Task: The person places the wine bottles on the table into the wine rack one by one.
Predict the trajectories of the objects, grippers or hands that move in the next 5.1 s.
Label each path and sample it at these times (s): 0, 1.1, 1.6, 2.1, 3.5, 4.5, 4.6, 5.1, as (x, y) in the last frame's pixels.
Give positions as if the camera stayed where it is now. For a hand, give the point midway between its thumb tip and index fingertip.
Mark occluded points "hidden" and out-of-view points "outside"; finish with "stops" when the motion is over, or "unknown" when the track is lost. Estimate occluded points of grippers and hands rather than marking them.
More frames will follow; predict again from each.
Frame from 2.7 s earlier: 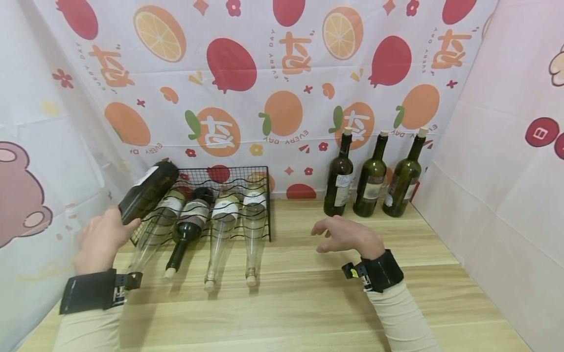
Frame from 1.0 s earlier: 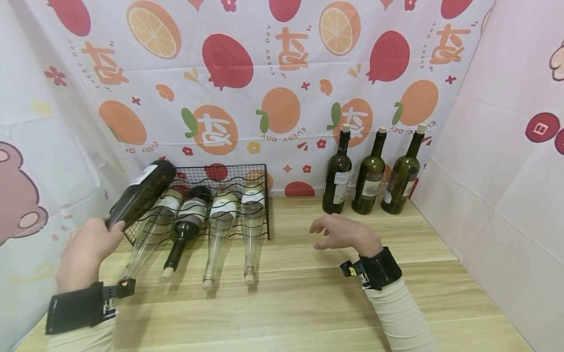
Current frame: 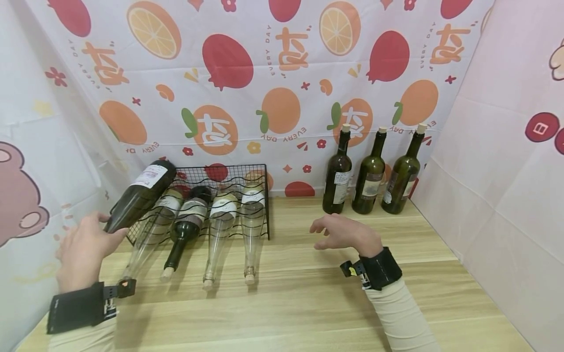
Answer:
left hand: (98, 225) (104, 223) (102, 219) (103, 220) (180, 207) (253, 257) (257, 260) (261, 270)

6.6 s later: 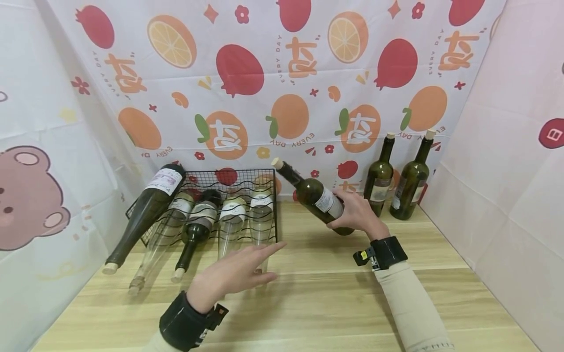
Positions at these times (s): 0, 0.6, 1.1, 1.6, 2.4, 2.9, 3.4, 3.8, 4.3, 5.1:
dark green wine bottle with black neck foil: (320, 200) (311, 221) (302, 230) (292, 241) (282, 252) (282, 251) (281, 245) (272, 239) (259, 225) (228, 202)
left hand: (267, 260) (266, 262) (265, 263) (260, 246) (266, 253) (263, 254) (262, 249) (251, 244) (235, 232) (203, 208)
right hand: (313, 210) (312, 226) (307, 234) (301, 241) (292, 250) (290, 248) (293, 242) (305, 234) (313, 248) (310, 254)

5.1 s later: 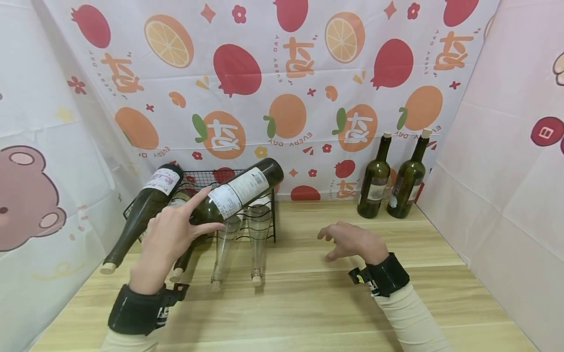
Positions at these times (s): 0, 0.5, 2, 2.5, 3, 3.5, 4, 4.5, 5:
dark green wine bottle with black neck foil: (226, 200) (206, 194) (183, 198) (184, 199) stops
left hand: (201, 208) (183, 202) (156, 206) (158, 207) (161, 208) (156, 213) (160, 210) (157, 208) (153, 226)

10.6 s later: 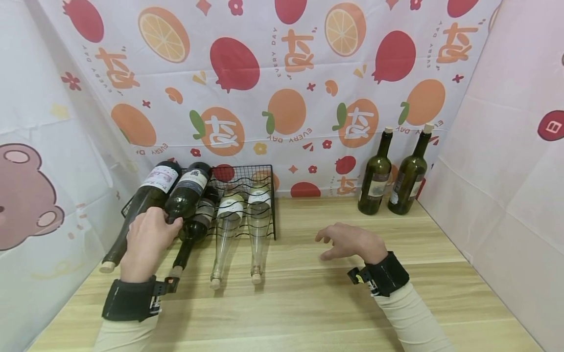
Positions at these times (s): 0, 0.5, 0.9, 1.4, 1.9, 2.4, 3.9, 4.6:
olive green wine bottle with grey-brown label: (375, 179) (375, 179) (375, 179) (375, 179) (375, 179) (375, 179) (375, 180) (357, 178)
left hand: (157, 227) (157, 228) (157, 225) (178, 206) (215, 223) (233, 241) (238, 251) (236, 251)
right hand: (305, 253) (305, 253) (305, 253) (311, 246) (330, 230) (361, 204) (361, 184) (341, 186)

